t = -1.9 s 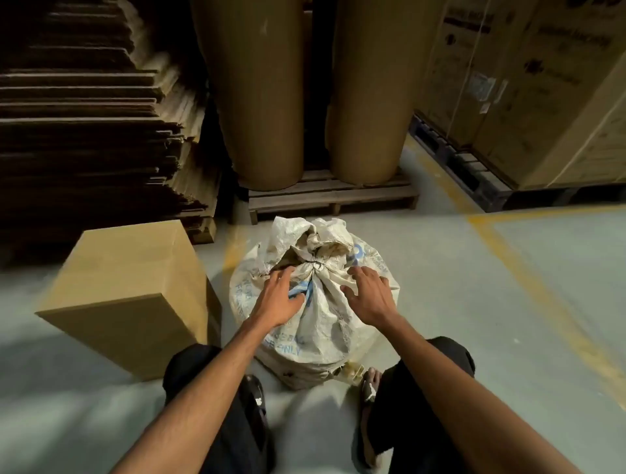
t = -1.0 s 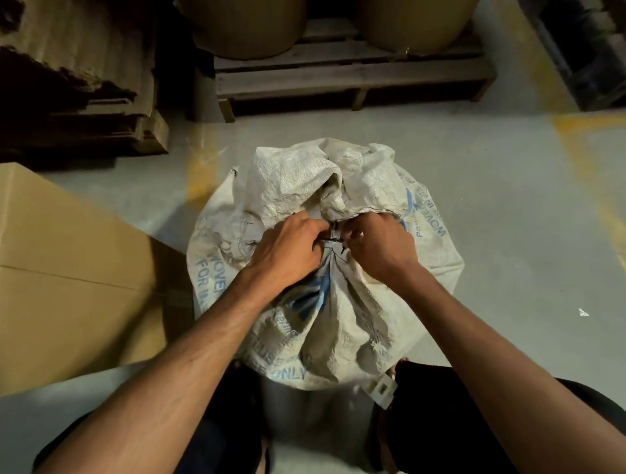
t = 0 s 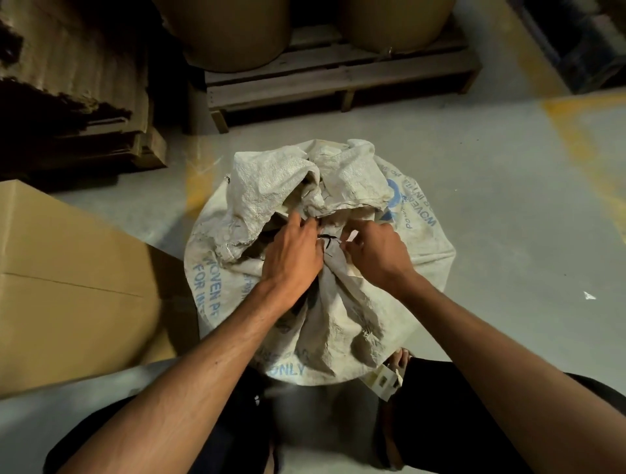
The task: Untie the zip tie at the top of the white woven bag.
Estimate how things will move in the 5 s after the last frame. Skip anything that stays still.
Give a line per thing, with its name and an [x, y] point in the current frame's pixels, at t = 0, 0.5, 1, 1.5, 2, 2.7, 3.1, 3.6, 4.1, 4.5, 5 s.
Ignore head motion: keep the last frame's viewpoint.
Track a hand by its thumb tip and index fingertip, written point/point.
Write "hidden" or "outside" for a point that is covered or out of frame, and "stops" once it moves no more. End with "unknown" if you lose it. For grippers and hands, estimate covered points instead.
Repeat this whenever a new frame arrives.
black zip tie: [329, 237] [328, 243] [328, 236] [327, 232] [328, 235] [320, 238] [316, 240] [314, 239] [317, 235] [320, 236] [317, 239]
left hand: [323, 240]/[314, 225] [310, 246]/[313, 232] [308, 243]/[316, 232] [308, 241]/[316, 229] [306, 239]/[314, 231] [298, 239]/[303, 242] [293, 241]/[301, 246] [297, 239]/[299, 242] [302, 232]/[304, 220] [303, 232]/[307, 209] [296, 238]/[301, 231]
right hand: [344, 242]/[342, 239] [343, 237]/[340, 235] [339, 232]/[336, 228] [335, 229]/[334, 225] [337, 228]/[335, 226] [342, 240]/[332, 234] [336, 245]/[325, 237] [336, 234]/[326, 240] [329, 226]/[324, 232] [326, 243]/[330, 239] [329, 235]/[325, 238]

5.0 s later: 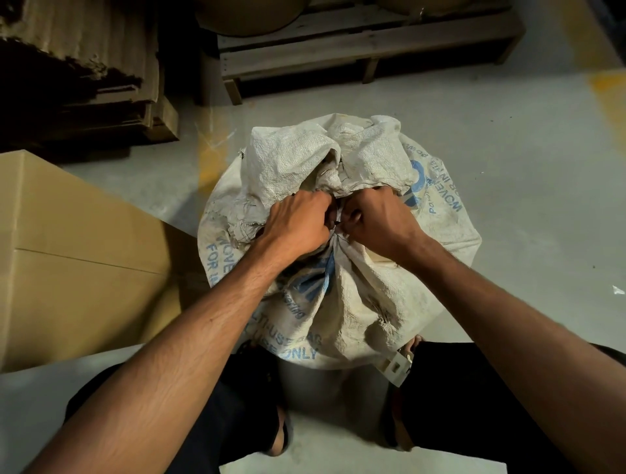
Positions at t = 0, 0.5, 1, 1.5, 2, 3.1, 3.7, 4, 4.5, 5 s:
white woven bag: [338, 243] [338, 243] [338, 243] [338, 243] [338, 243] [339, 250] [342, 254] [339, 270] stops
black zip tie: [337, 223] [335, 220] [340, 219] [341, 222] [343, 219] [377, 215] [410, 190] [420, 198] [391, 207] [240, 246]
left hand: [316, 221]/[322, 213] [318, 222]/[323, 211] [318, 221]/[333, 199] [315, 228]/[324, 213] [320, 218]/[323, 205] [350, 232]/[350, 193] [353, 239]/[344, 201] [387, 243]/[382, 180] [390, 258]/[394, 234] [224, 308]/[221, 288]
right hand: [350, 218]/[346, 221] [336, 216]/[341, 219] [346, 223]/[346, 218] [356, 219]/[358, 228] [365, 227]/[362, 229] [397, 214]/[393, 221] [464, 164]/[456, 167] [475, 185]/[467, 190] [439, 218]/[429, 226] [277, 248]/[273, 252]

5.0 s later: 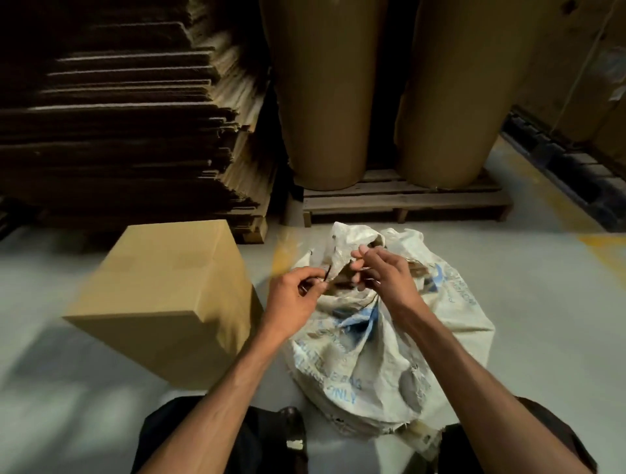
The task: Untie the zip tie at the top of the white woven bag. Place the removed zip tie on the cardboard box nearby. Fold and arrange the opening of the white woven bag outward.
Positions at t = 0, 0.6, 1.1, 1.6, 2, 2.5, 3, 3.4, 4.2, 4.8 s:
white woven bag: [383, 327] [383, 327] [383, 327] [383, 327] [376, 311] [377, 310] [377, 310] [379, 308] [381, 383] [382, 408]
black zip tie: [327, 274] [186, 254] [158, 277] stops
left hand: [325, 285]/[326, 274] [170, 270]/[171, 263] [193, 272]/[191, 260] [334, 288]/[331, 278] [350, 295]/[351, 282] [378, 279]/[368, 274] [375, 264]/[370, 271] [371, 270]/[373, 276] [361, 406]/[349, 389] outside
right hand: [359, 251]/[353, 262] [218, 278]/[225, 273] [232, 274]/[242, 268] [346, 286]/[353, 279] [365, 285]/[374, 264] [380, 270]/[382, 273] [398, 250]/[394, 270] [403, 256]/[401, 263] [401, 473]/[404, 458] [459, 470]/[482, 461]

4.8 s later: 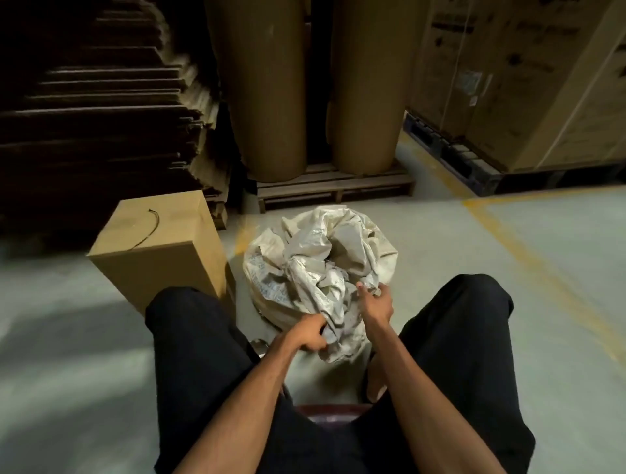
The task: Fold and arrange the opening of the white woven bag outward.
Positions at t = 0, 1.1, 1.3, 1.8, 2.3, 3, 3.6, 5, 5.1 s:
white woven bag: [321, 278] [321, 249] [322, 250] [316, 253] [322, 254] [319, 246] [318, 243] [317, 235] [317, 236]
left hand: [325, 345]/[326, 330] [297, 277]/[294, 259] [275, 271]/[280, 248] [235, 216]/[235, 201] [278, 260]/[286, 250] [258, 245]/[259, 222] [284, 196]/[295, 211] [306, 216]/[300, 196] [301, 211]/[301, 203]
right hand: [358, 282]/[373, 285] [338, 256]/[370, 229] [355, 256]/[363, 245] [366, 309]/[372, 305] [346, 241]/[339, 214] [326, 224]/[330, 221] [313, 208]/[310, 197] [310, 198]/[314, 197] [312, 197]/[317, 201]

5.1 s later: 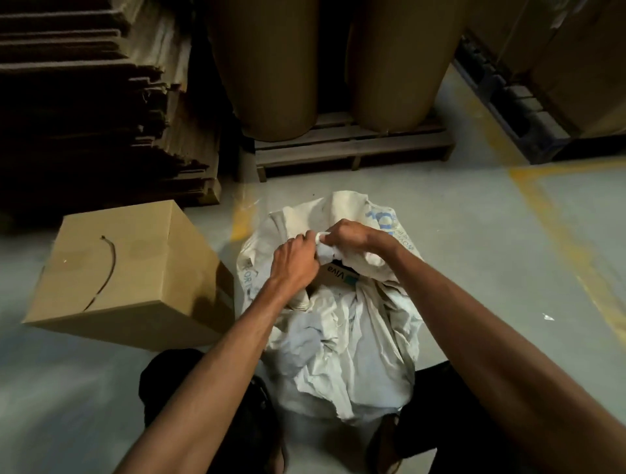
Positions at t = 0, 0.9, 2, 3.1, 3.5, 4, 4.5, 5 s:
white woven bag: [331, 301] [343, 294] [341, 299] [345, 305] [339, 301] [335, 284] [332, 275] [340, 270]
left hand: [309, 255]/[308, 239] [301, 326]/[308, 294] [350, 232]/[341, 242] [387, 258]/[386, 241] [426, 325]/[398, 284] [387, 277]/[388, 259] [341, 301]/[339, 279] [362, 280]/[361, 282]
right hand: [325, 237]/[332, 246] [412, 196]/[418, 216] [373, 259]/[395, 233] [409, 281]/[402, 281] [416, 269]/[402, 261] [406, 293]/[381, 254] [406, 263]/[412, 242] [372, 314]/[371, 286]

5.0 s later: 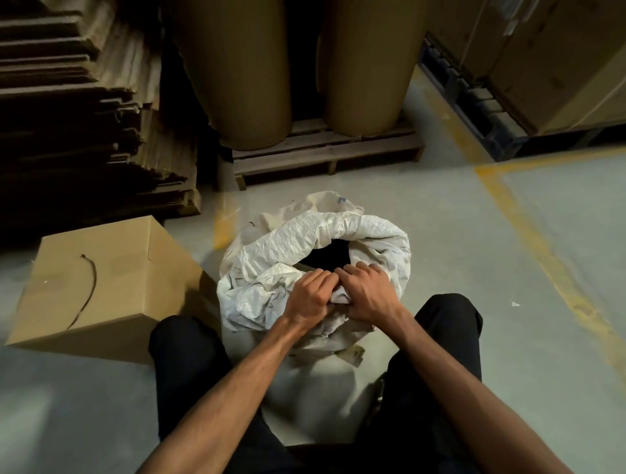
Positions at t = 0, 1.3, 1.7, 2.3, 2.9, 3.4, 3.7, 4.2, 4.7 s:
white woven bag: [313, 274] [314, 285] [316, 287] stops
left hand: [333, 282]/[332, 284] [304, 323]/[314, 304] [283, 315]/[308, 285] [321, 305]/[329, 311] [326, 316]/[333, 315] [326, 357]/[325, 303] [308, 325]/[312, 325] [321, 359]/[322, 337] [314, 340]/[313, 336]
right hand: [344, 313]/[342, 286] [325, 316]/[320, 289] [345, 329]/[337, 302] [346, 323]/[339, 306] [331, 313]/[340, 313] [335, 338]/[341, 311] [354, 331]/[369, 323] [353, 359]/[352, 333] [342, 359]/[338, 320]

